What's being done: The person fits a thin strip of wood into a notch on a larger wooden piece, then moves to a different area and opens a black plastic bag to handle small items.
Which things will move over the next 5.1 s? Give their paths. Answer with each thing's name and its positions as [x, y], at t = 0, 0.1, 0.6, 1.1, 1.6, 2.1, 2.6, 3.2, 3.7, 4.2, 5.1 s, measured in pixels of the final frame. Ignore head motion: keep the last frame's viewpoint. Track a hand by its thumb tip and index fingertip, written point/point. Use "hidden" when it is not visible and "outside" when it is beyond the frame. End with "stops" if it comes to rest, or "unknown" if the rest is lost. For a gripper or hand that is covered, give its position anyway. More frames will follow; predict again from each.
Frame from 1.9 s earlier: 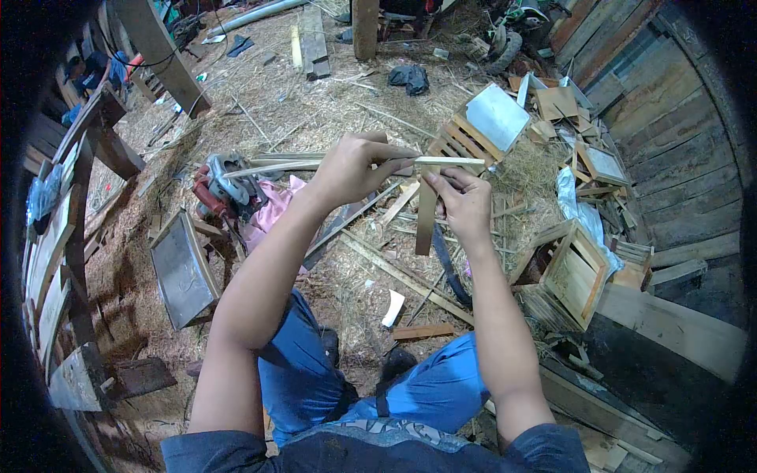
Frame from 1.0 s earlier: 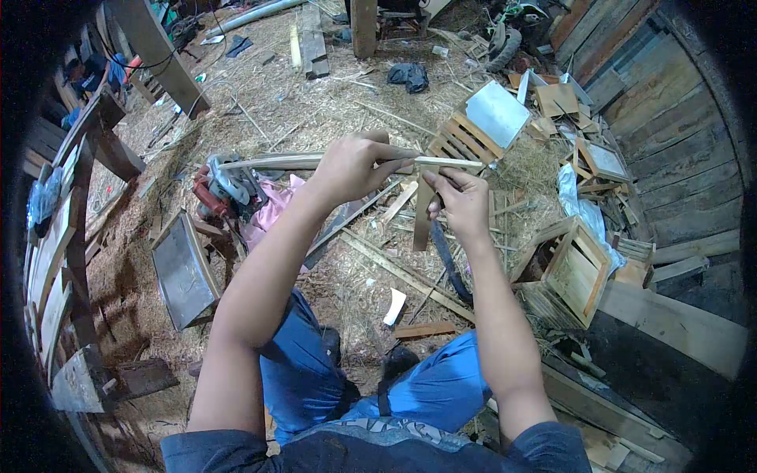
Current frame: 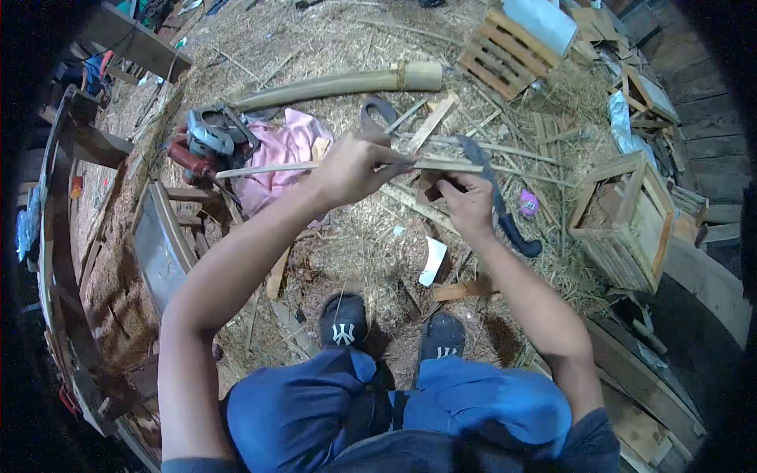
flat notched wooden slat: [427, 187] [419, 189] stops
left hand: [399, 168]/[411, 156] [392, 175]/[404, 164] [390, 171]/[402, 162] [387, 174]/[401, 164] [387, 177]/[401, 165] [392, 180]/[403, 168] [395, 182]/[408, 171] [398, 185]/[413, 172] [401, 183]/[413, 171] [402, 189]/[415, 178] [407, 185]/[418, 172]
right hand: [436, 177]/[429, 172] [431, 183]/[426, 177] [424, 192]/[420, 180] [419, 189]/[419, 181] [424, 194]/[416, 181] [432, 196]/[422, 181] [424, 192]/[419, 184] [424, 191]/[422, 184] [424, 191]/[419, 183] [426, 193]/[417, 186] [447, 186]/[443, 184]

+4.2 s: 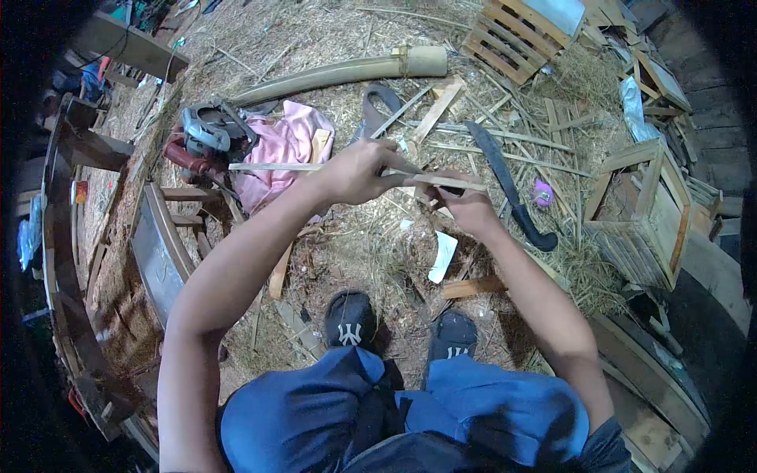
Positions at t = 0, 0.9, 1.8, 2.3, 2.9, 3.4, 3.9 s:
long thin bamboo strip: [313, 167] [299, 160] [325, 164] [326, 160] [329, 160] [311, 162] [308, 165]
left hand: [406, 181]/[421, 167] [411, 176]/[423, 162] [416, 176]/[416, 166] stops
right hand: [433, 184]/[424, 177] [456, 176]/[452, 174] [459, 174]/[454, 173] [464, 171]/[459, 170] [471, 167]/[464, 169] [467, 171]/[461, 170] [519, 147]/[497, 151]

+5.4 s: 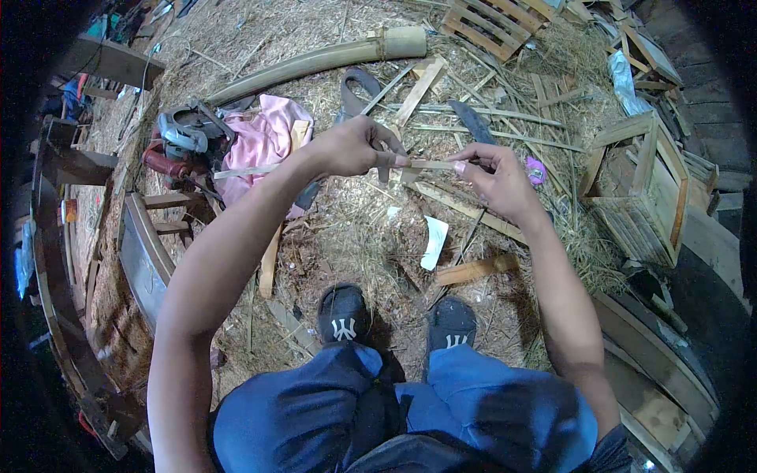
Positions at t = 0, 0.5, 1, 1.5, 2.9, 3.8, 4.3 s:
right hand: [457, 164]/[449, 160] [529, 116]/[499, 120] [469, 151]/[460, 147] [456, 169]/[450, 167] stops

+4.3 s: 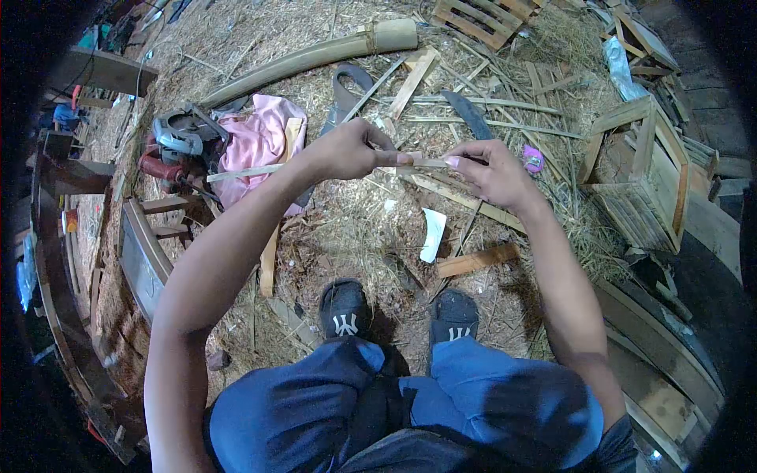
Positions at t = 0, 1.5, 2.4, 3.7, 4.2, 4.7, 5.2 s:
long thin bamboo strip: [278, 168] [389, 177] [361, 115] hidden hidden hidden hidden
flat notched wooden slat: [408, 166] [405, 171] [419, 128] hidden hidden hidden hidden
left hand: [407, 163]/[389, 161] [372, 173]/[352, 179] [356, 120]/[347, 96] unknown
right hand: [448, 158]/[443, 160] [449, 174]/[444, 175] [454, 105]/[457, 96] unknown

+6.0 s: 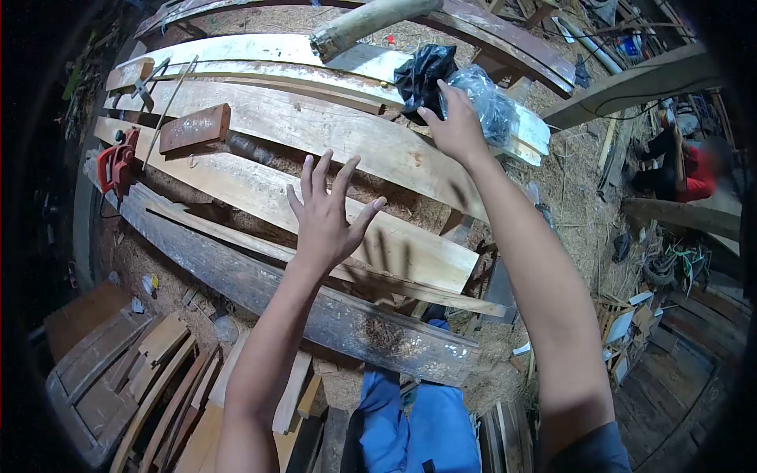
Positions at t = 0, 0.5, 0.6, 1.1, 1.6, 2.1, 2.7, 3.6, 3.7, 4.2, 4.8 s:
black plastic bag: [422, 78] [421, 85] [422, 85] [424, 76] [410, 213] [416, 260] [409, 252] [417, 245] [418, 245] [407, 240] [405, 239]
left hand: [374, 199]/[355, 155] [353, 207]/[329, 169] [348, 210]/[324, 172] [345, 215]/[320, 176] [328, 248]/[302, 210] [372, 282]/[364, 267] [362, 263]/[365, 267] [397, 274]/[382, 277] [394, 275]/[384, 273] [367, 271]/[381, 243] [385, 273]/[379, 251]
right hand: [420, 106]/[441, 77] [423, 77]/[440, 67] [428, 67]/[437, 61] [447, 33]/[448, 34] [422, 212]/[416, 194] [393, 302]/[382, 289] [438, 278]/[442, 247] [428, 276]/[450, 240] [427, 281]/[450, 243] [425, 271]/[436, 248] [426, 264]/[429, 253]

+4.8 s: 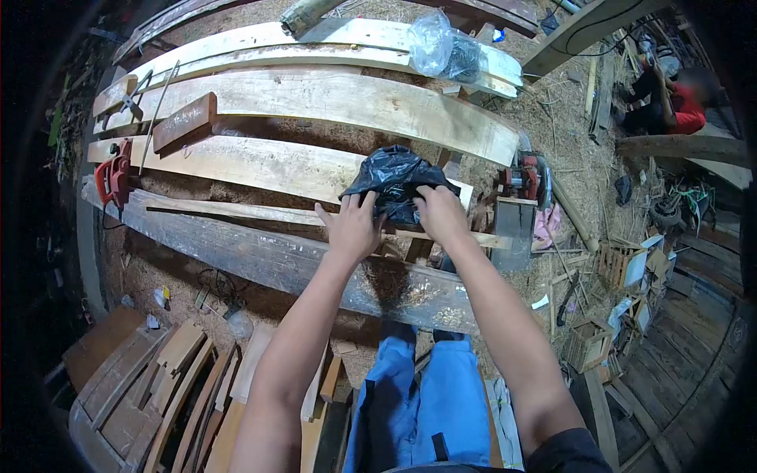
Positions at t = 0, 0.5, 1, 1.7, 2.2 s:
left hand: [379, 212]/[370, 192] [386, 203]/[386, 192] [379, 211]/[369, 190] [381, 189]/[379, 186] [381, 182]/[378, 180]
right hand: [419, 198]/[421, 187] [420, 193]/[416, 189] [410, 195]/[414, 191] [414, 179]/[422, 186] [412, 187]/[421, 185]

